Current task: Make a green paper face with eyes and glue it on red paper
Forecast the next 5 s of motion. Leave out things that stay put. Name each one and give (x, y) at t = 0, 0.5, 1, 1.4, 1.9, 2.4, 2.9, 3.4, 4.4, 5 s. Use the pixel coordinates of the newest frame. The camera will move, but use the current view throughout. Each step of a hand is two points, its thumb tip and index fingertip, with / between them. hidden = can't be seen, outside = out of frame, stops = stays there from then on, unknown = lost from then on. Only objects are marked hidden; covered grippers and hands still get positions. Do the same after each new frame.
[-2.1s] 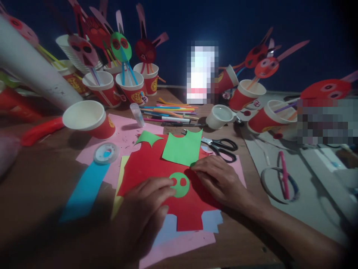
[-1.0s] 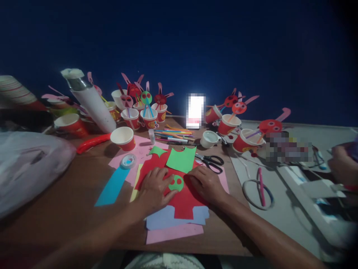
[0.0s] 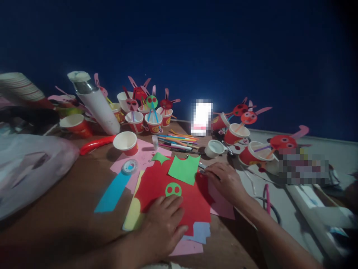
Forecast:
white marker with black cap: (181, 146) (181, 146) (181, 146) (181, 146) (181, 146) (177, 144) (175, 139) (188, 179) (184, 168) (184, 168)
black gel pen: (176, 149) (176, 149) (176, 149) (176, 149) (176, 149) (176, 149) (176, 149) (176, 149) (181, 148) (186, 171)
left hand: (187, 227)/(187, 212) (191, 242)/(184, 211) (191, 236)/(186, 211) (189, 236)/(185, 209) (188, 229)/(184, 208) (188, 228)/(184, 208) (188, 229)/(184, 207) (182, 210)/(184, 205) (179, 201)/(181, 211) (185, 212)/(185, 219)
right hand: (208, 172)/(206, 173) (184, 164)/(183, 165) (183, 150)/(182, 152) (181, 151)/(181, 150) (180, 146)/(179, 146) (180, 145)/(181, 146) (181, 141)/(182, 142) (195, 183)/(191, 182) (188, 150)/(187, 150) (190, 175)/(192, 175)

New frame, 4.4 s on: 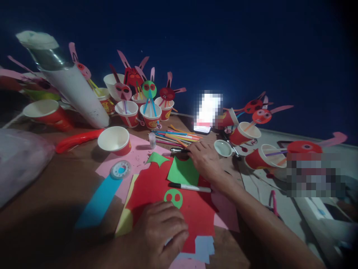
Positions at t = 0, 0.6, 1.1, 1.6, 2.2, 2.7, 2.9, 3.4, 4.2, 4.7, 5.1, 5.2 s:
black gel pen: (185, 151) (191, 180) (185, 190) (222, 191) (223, 188) (213, 208) (213, 209) stops
clear pen cap with black clip: hidden (177, 178) (169, 189) (165, 180) (146, 169) stops
left hand: (184, 225)/(185, 237) (189, 236)/(189, 243) (176, 194)/(174, 178) (161, 185)/(165, 180) (182, 220)/(180, 205) (190, 243)/(185, 218) (190, 243)/(184, 220) (190, 238)/(185, 220) (189, 240)/(184, 220) stops
right hand: (191, 152)/(189, 151) (192, 181)/(194, 180) (184, 192)/(183, 189) (224, 197)/(212, 177) (221, 181)/(208, 190) (192, 198)/(191, 194) (193, 199)/(193, 199) (190, 199)/(193, 201) (189, 202)/(190, 201) (190, 199)/(192, 200) stops

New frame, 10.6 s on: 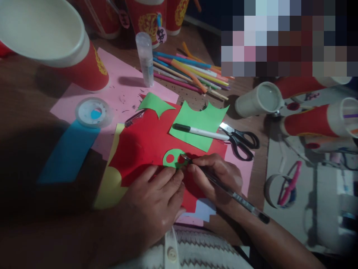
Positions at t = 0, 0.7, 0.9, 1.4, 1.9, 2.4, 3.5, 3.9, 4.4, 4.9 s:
black gel pen: (225, 188) (231, 186) (226, 207) (220, 212) (219, 202) (222, 196) (217, 184) (216, 183) (214, 185) (211, 184)
left hand: (187, 203)/(185, 185) (186, 204)/(186, 186) (186, 202)/(181, 191) (182, 199)/(181, 190) (182, 203)/(185, 189) (181, 202)/(184, 188) (181, 205)/(181, 191) (180, 204)/(182, 190) stops
right hand: (191, 168)/(194, 165) (196, 166)/(198, 163) (192, 186)/(194, 187) (195, 191)/(192, 190) (198, 179)/(198, 175) (195, 177)/(196, 168) (184, 168)/(189, 168) (183, 167)/(187, 167) (181, 167)/(186, 165) (180, 166)/(184, 163)

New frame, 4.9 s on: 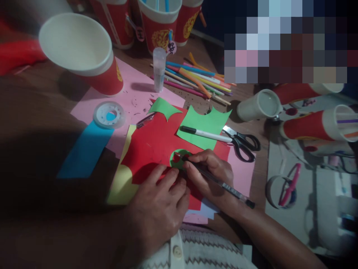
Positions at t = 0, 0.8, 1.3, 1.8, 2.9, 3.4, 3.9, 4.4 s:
black gel pen: (216, 181) (227, 182) (223, 183) (220, 182) (220, 180) (228, 184) (224, 183) (222, 182)
right hand: (187, 165)/(191, 162) (194, 165)/(198, 167) (193, 166)/(196, 167) (192, 166)/(196, 164) (191, 165)/(195, 162) (195, 167)/(200, 168) (194, 166)/(197, 167) (192, 165)/(197, 167)

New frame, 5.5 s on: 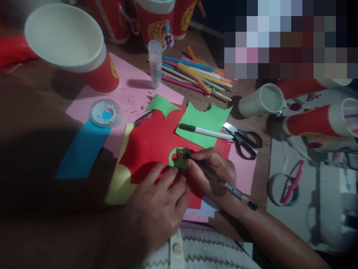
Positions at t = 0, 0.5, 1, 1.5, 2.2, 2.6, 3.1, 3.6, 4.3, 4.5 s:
black gel pen: (219, 180) (221, 196) (269, 167) (246, 174) (244, 194) (222, 215) (220, 216) (215, 212) (234, 189) (226, 178)
left hand: (183, 197)/(188, 188) (184, 197)/(184, 191) (187, 202)/(188, 187) (187, 216)/(187, 186) (187, 216)/(186, 185) (188, 217)/(187, 190) (182, 214)/(185, 186) (188, 215)/(184, 186) (171, 162)/(177, 161) (157, 129)/(164, 126)
right hand: (189, 163)/(193, 159) (190, 180)/(195, 180) (244, 150)/(243, 142) (228, 156)/(231, 146) (212, 175)/(212, 173) (196, 190)/(197, 193) (197, 190)/(193, 188) (194, 190)/(185, 179) (224, 170)/(211, 163) (232, 159)/(216, 149)

